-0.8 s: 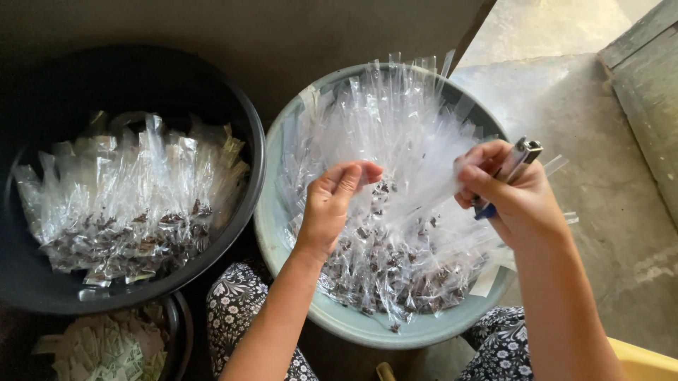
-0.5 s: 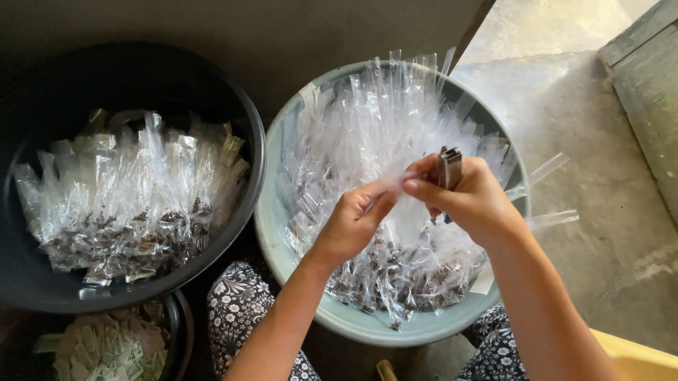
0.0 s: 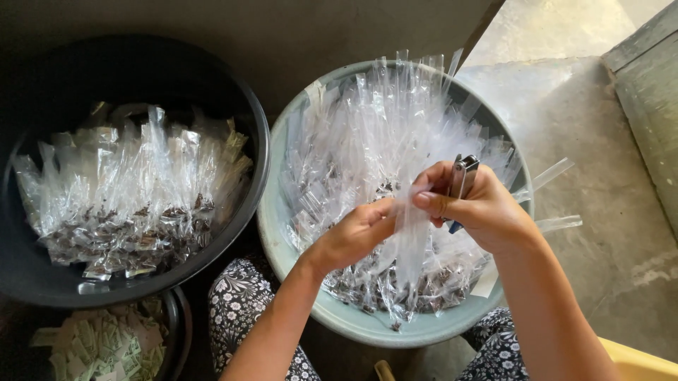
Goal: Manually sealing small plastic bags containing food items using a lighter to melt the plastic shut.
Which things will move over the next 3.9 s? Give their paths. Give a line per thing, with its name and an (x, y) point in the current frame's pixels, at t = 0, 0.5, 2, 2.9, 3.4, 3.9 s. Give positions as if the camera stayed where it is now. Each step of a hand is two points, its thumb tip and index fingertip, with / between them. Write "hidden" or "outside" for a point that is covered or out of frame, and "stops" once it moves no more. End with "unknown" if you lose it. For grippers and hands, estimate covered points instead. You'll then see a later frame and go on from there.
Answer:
small metal and blue hand tool: (461, 186) (475, 176) (435, 157) (486, 151) (486, 160) (457, 171)
small clear plastic bag of food: (409, 224) (405, 202) hidden hidden hidden hidden
small clear plastic bag of food: hidden hidden hidden (395, 146) (421, 192) (395, 195)
left hand: (402, 207)/(423, 217) (403, 210)/(411, 242) (271, 159)/(261, 140) (401, 135)/(392, 135) (376, 167)/(385, 169) (384, 196)/(393, 191)
right hand: (416, 201)/(417, 188) (437, 165)/(435, 147) (416, 156)/(421, 160) (442, 146)/(446, 124) (443, 159)/(441, 144) (412, 175)/(413, 172)

